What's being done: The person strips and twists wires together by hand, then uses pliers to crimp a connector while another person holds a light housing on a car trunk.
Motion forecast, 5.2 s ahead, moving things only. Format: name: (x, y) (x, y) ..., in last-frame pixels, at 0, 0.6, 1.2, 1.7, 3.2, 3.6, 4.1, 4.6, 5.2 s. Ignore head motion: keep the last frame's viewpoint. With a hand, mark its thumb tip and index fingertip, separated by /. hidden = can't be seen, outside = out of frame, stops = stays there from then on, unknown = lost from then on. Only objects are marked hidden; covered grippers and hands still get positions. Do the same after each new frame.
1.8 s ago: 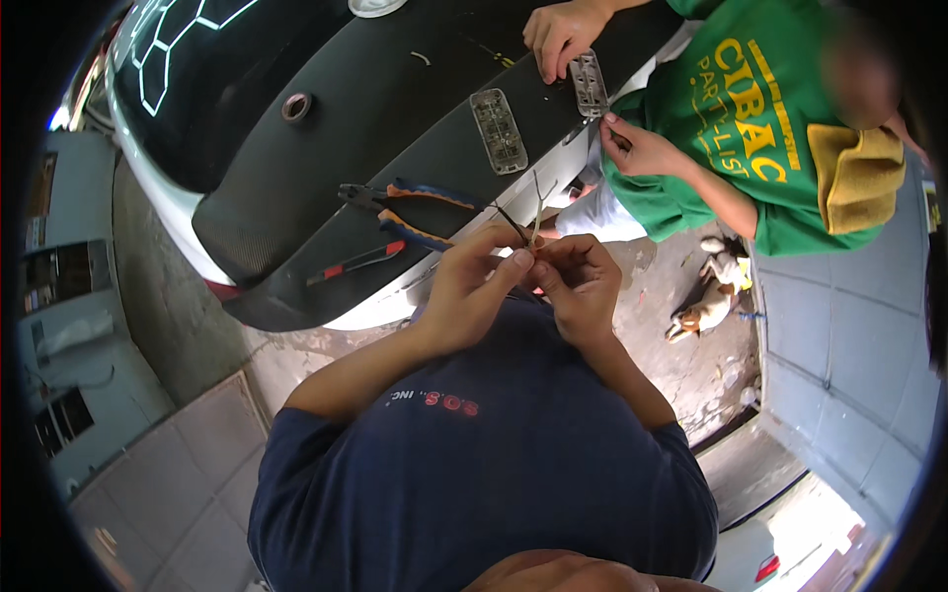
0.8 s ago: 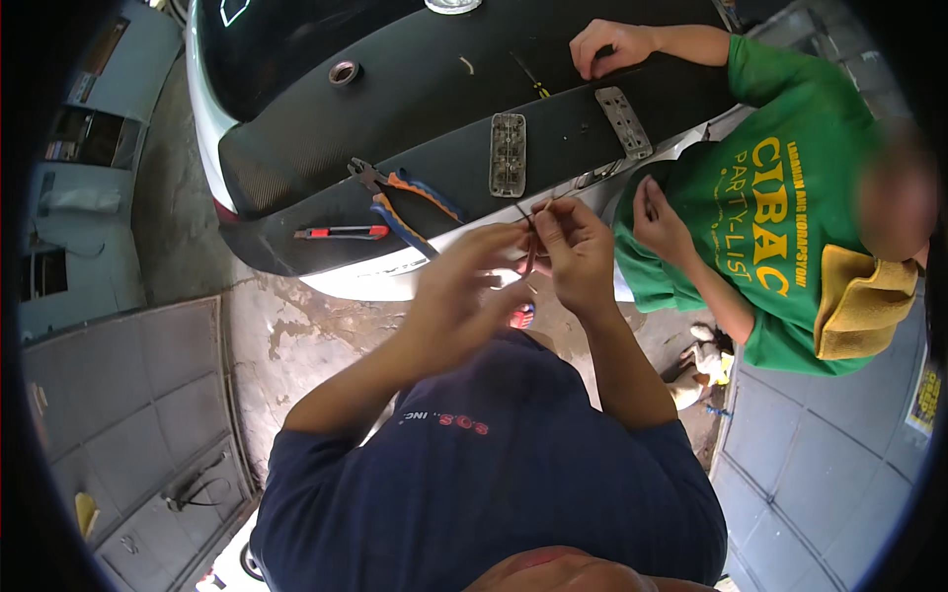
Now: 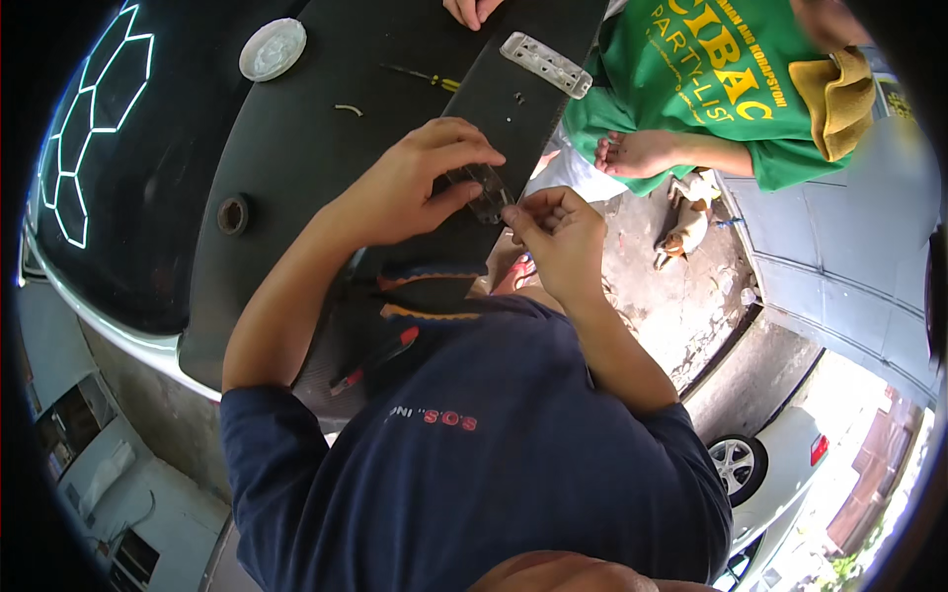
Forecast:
black and white wire bundle: (511, 212) (514, 235) (508, 206) (505, 280) (591, 328) (570, 327) (582, 335) (582, 344) (575, 325)
left hand: (473, 192)/(501, 162) (490, 184)/(501, 169) (468, 216)/(503, 159) (502, 290)/(495, 256) (594, 343)/(593, 341) (578, 342)/(577, 349) (590, 348)/(589, 358) (590, 352)/(587, 361) (573, 339)/(568, 336)
right hand: (510, 216)/(527, 212) (522, 241)/(522, 230) (511, 217)/(526, 203) (517, 286)/(536, 260) (602, 327)/(604, 324) (600, 317)/(587, 312) (619, 327)/(604, 343) (613, 334)/(597, 350) (590, 319)/(582, 310)

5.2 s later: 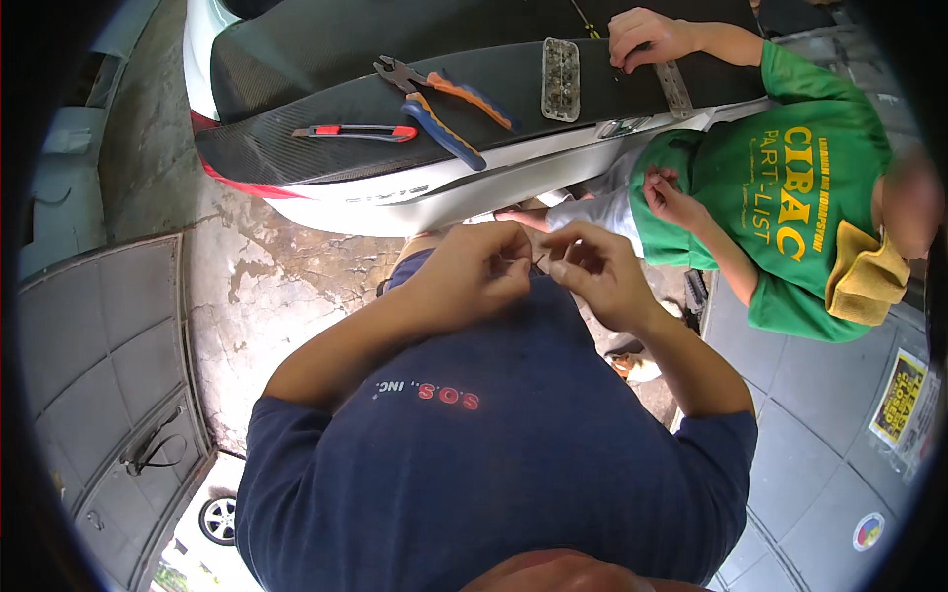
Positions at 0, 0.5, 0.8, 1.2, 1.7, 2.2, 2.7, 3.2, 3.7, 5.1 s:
black and white wire bundle: (535, 262) (518, 251) (469, 235) (439, 236) (418, 231) (432, 229) (487, 214) (501, 232) (506, 272) (481, 236)
pliers with blue and orange handles: (427, 96) (427, 96) (427, 96) (427, 96) (427, 96) (493, 82) (569, 213) (586, 238) (596, 294) (563, 233)
left hand: (524, 273)/(521, 268) (517, 266)/(508, 251) (464, 241)/(462, 238) (431, 235)/(435, 235) (405, 221)/(416, 222) (419, 221)/(429, 222) (480, 218)/(482, 222) (498, 235)/(496, 239) (506, 280)/(505, 269) (478, 244)/(478, 259)
right hand: (552, 268)/(552, 253) (520, 246)/(528, 247) (480, 172)/(493, 141) (416, 63)/(415, 52) (461, 172)/(463, 122) (527, 123)/(539, 107) (612, 240)/(629, 232) (632, 262)/(645, 254) (614, 319)/(621, 325) (597, 266)/(616, 244)

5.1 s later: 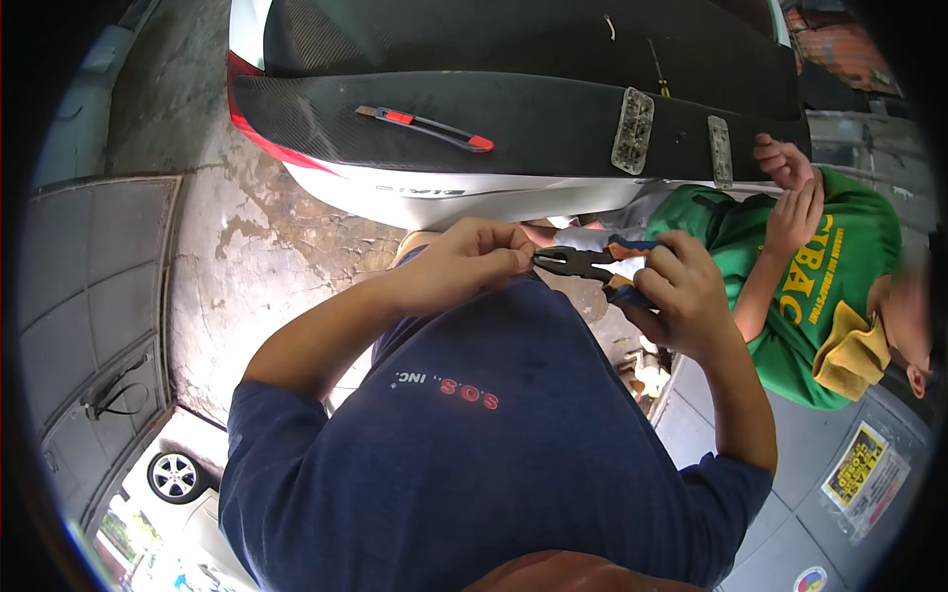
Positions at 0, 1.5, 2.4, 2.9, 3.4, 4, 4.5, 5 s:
black and white wire bundle: (532, 255) (522, 227) (521, 230) (544, 250) (555, 251) (560, 250) (563, 244) (480, 218)
pliers with blue and orange handles: (607, 268) (631, 176) (516, 94) stops
left hand: (528, 262)/(522, 276) (517, 234)/(516, 238) (516, 228)/(518, 239) (546, 259)/(540, 257) (549, 264)/(546, 260) (555, 253)/(557, 258) (556, 249)/(559, 253) (475, 228)/(482, 226)
right hand: (627, 304)/(652, 289) (634, 236)/(652, 213) (556, 242)/(534, 219) (574, 257)/(570, 246) (567, 259)/(566, 254) (573, 253)/(571, 245) (575, 253)/(566, 248) (603, 136)/(612, 120)

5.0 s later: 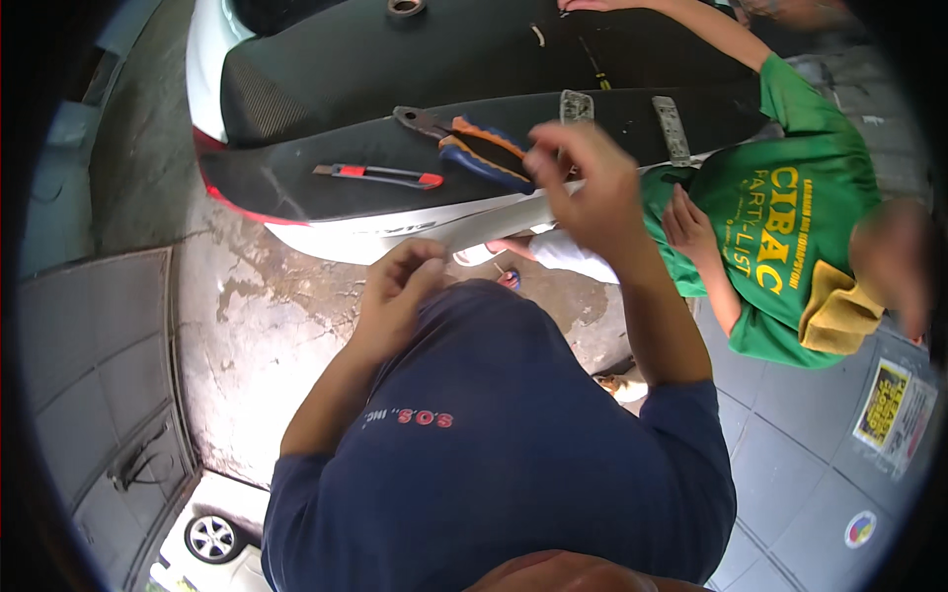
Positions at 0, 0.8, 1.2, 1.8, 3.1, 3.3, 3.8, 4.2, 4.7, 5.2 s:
black and white wire bundle: (446, 258) (431, 233) (466, 239) (493, 267) (514, 282) (511, 281) (466, 253) (447, 252) (452, 256) (483, 265)
small yellow-handled screwdriver: (598, 73) hidden hidden hidden (532, 296) (541, 294) (584, 185) (509, 107) (520, 126) (520, 126)
left hand: (443, 268)/(450, 265) (427, 245)/(432, 239) (462, 251)/(458, 240) (495, 279)/(494, 260) (508, 293)/(507, 281) (506, 292)/(508, 286) (463, 269)/(461, 255) (447, 269)/(444, 256) (451, 271)/(447, 260) (482, 280)/(477, 273)
right hand: (544, 160)/(550, 143) (521, 226)/(494, 204) (525, 272)/(500, 245) (541, 281)/(509, 256) (537, 309)/(527, 302) (539, 300)/(530, 282) (583, 224)/(585, 195) (510, 115)/(506, 99) (509, 175)/(506, 156) (491, 275)/(488, 266)

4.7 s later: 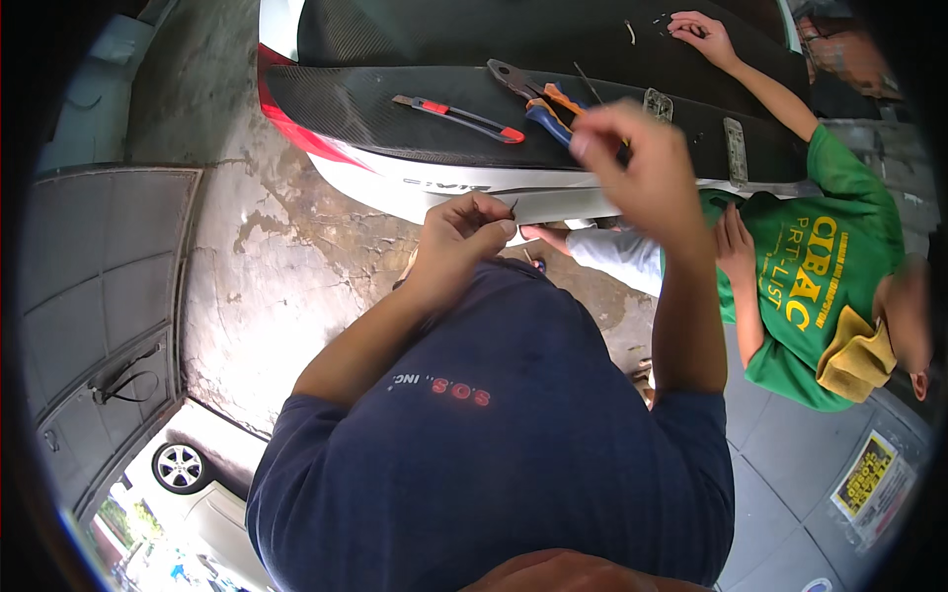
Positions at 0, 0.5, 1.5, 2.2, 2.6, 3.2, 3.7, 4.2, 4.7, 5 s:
black and white wire bundle: (512, 216) (542, 232) (562, 257) (573, 261) (622, 251) (643, 264) (633, 221) (642, 207) (657, 230) (665, 234)
left hand: (509, 231)/(506, 220) (539, 246)/(534, 239) (561, 281)/(554, 276) (566, 273)/(562, 268) (615, 262)/(610, 257) (637, 270)/(631, 267) (639, 230)/(634, 220) (639, 215)/(638, 213) (646, 232)/(644, 239) (661, 245)/(656, 247)
right hand: (588, 150)/(588, 132) (548, 243)/(545, 235) (570, 284)/(563, 263) (579, 274)/(577, 269) (629, 260)/(638, 256) (656, 272)/(660, 268) (672, 217)/(661, 216) (683, 215)/(686, 188) (675, 241)/(681, 223) (672, 261)/(681, 242)

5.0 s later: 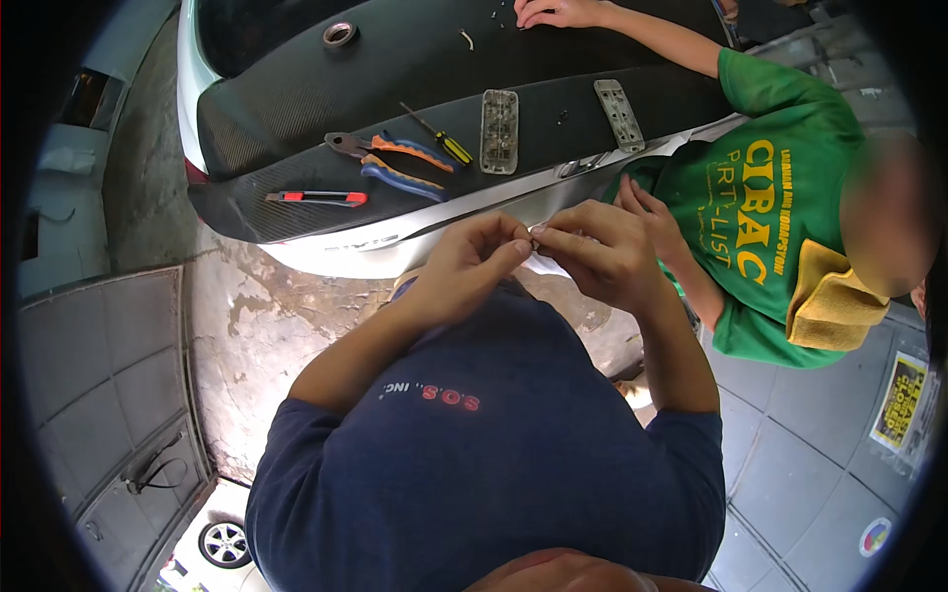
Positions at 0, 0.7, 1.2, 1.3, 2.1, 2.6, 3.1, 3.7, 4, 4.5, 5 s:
black and white wire bundle: (532, 235) (536, 259) (523, 271) (525, 274) (517, 287) (512, 278) (512, 270) (516, 266) (502, 260) (498, 266) (504, 258)
left hand: (529, 249)/(532, 250) (533, 272)/(529, 271) (520, 279)/(519, 280) (520, 289)/(521, 287) (511, 300)/(509, 292) (505, 293)/(503, 284) (501, 284)/(505, 277) (509, 279)/(508, 270) (497, 272)/(497, 270) (490, 278)/(491, 270) (496, 270)/(496, 263)
right hand: (550, 260)/(544, 239) (539, 266)/(543, 265) (537, 278)/(536, 266) (535, 288)/(537, 278) (531, 294)/(530, 289) (526, 287)/(522, 274) (523, 279)/(520, 260) (522, 262)/(526, 274) (518, 273)/(514, 256) (513, 272)/(509, 262) (512, 258)/(512, 266)

